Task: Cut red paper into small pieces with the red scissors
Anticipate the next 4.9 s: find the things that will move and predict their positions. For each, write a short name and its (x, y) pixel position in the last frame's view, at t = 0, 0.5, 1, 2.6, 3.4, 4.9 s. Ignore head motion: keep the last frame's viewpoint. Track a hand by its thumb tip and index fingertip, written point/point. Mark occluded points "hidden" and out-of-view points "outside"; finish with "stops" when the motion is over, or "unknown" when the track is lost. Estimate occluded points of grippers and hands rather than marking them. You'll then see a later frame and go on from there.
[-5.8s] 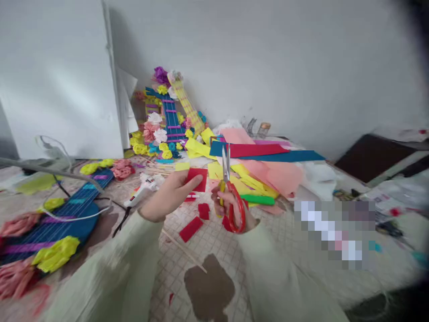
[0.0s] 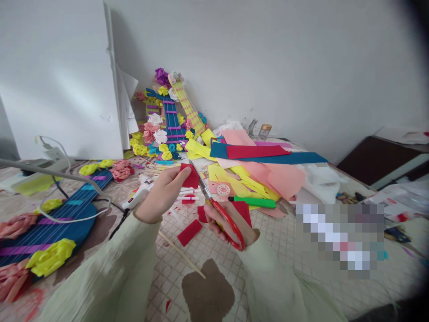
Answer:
red-handled scissors: hidden (221, 192) (240, 185) (242, 183) (214, 200) hidden
small folded red paper piece: hidden (194, 178) (210, 197) (210, 188) (193, 175) (193, 177)

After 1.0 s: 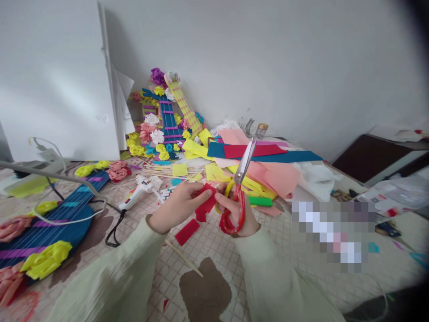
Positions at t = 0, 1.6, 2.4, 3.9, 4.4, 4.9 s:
red-handled scissors: (237, 184) (238, 182) (211, 199) hidden hidden hidden
small folded red paper piece: (207, 197) (207, 187) (190, 174) stops
left hand: (212, 191)/(202, 205) (210, 185)/(210, 193) (194, 171)/(194, 177) stops
right hand: (215, 194)/(220, 192) (220, 189)/(222, 190) (198, 216)/(205, 210) unknown

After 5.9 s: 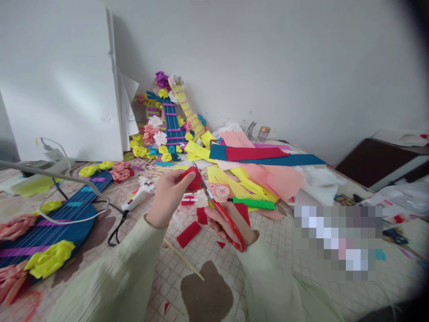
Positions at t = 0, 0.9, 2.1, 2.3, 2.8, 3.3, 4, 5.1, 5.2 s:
red-handled scissors: (212, 200) (240, 187) (222, 180) (231, 181) (235, 183) (237, 181) (206, 205) stops
small folded red paper piece: (192, 179) (186, 173) (185, 174) (194, 180) (207, 187) (206, 183) (192, 173) stops
left hand: (198, 172)/(198, 176) (191, 168)/(191, 174) (188, 167)/(189, 177) (198, 175)/(194, 190) (208, 184)/(207, 194) (208, 183)/(204, 195) (197, 172)/(199, 173) stops
right hand: (203, 211)/(214, 223) (226, 189)/(223, 197) (220, 185)/(224, 186) (218, 186)/(226, 189) (215, 192)/(223, 191) (221, 189)/(223, 190) (190, 219)/(194, 215) (190, 217)/(197, 219) (190, 216)/(197, 219)

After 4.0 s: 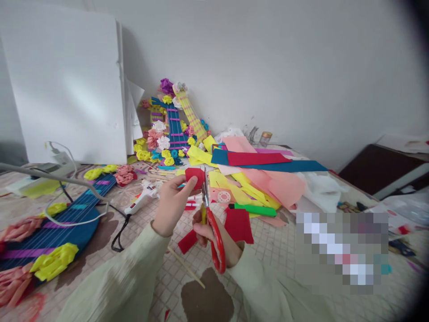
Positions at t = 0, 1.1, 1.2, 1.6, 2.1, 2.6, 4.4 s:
red-handled scissors: (208, 211) (207, 212) (207, 212) (207, 210) (207, 210) (207, 210) (234, 195)
small folded red paper piece: (195, 179) (194, 180) (194, 180) (192, 181) (192, 181) (193, 181) (223, 203)
left hand: (200, 178)/(201, 179) (202, 178)/(200, 180) (202, 178)/(200, 180) (198, 177)/(199, 178) (198, 177)/(199, 178) (198, 176)/(199, 178) (223, 203)/(227, 215)
right hand: (192, 225)/(196, 221) (192, 223)/(199, 225) (192, 222)/(199, 225) (194, 220)/(202, 225) (195, 218)/(204, 230) (196, 217)/(205, 233) (221, 202)/(218, 208)

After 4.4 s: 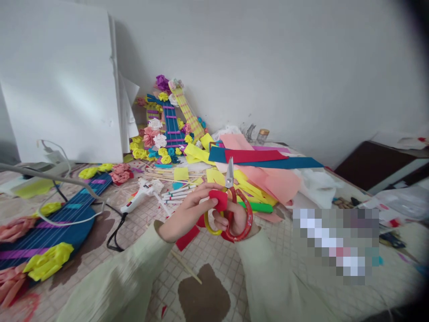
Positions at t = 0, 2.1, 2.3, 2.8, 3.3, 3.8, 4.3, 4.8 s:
red-handled scissors: (230, 191) (203, 210) stops
small folded red paper piece: (219, 199) (188, 178) stops
left hand: (218, 199)/(223, 211) (192, 175)/(194, 179) stops
right hand: (217, 198)/(214, 204) (191, 226)/(197, 226) (191, 225)/(196, 227) (192, 219)/(192, 224) (195, 219)/(200, 234) (195, 217)/(202, 231) (196, 215)/(202, 233) (196, 214)/(202, 236)

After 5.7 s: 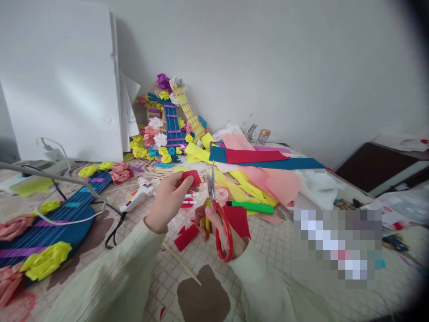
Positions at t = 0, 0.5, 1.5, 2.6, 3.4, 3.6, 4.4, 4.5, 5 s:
red-handled scissors: (213, 203) (231, 197) (207, 207) (207, 208) (207, 208) (207, 208) (206, 208) (207, 208) (232, 196)
small folded red paper piece: (192, 179) (206, 194) (193, 183) (192, 183) (189, 180) (188, 181) (188, 180) (188, 180) (204, 192)
left hand: (195, 177)/(196, 184) (209, 193)/(206, 207) (198, 179)/(195, 190) (197, 178)/(193, 191) (196, 177)/(194, 189) (195, 177)/(193, 189) (195, 177)/(193, 190) (195, 177)/(193, 189) (212, 194)/(206, 205)
right hand: (205, 207)/(202, 220) (214, 202)/(215, 206) (197, 223)/(199, 221) (194, 220)/(203, 227) (195, 216)/(205, 228) (196, 216)/(205, 228) (197, 215)/(202, 227) (197, 215)/(203, 227) (213, 202)/(213, 203)

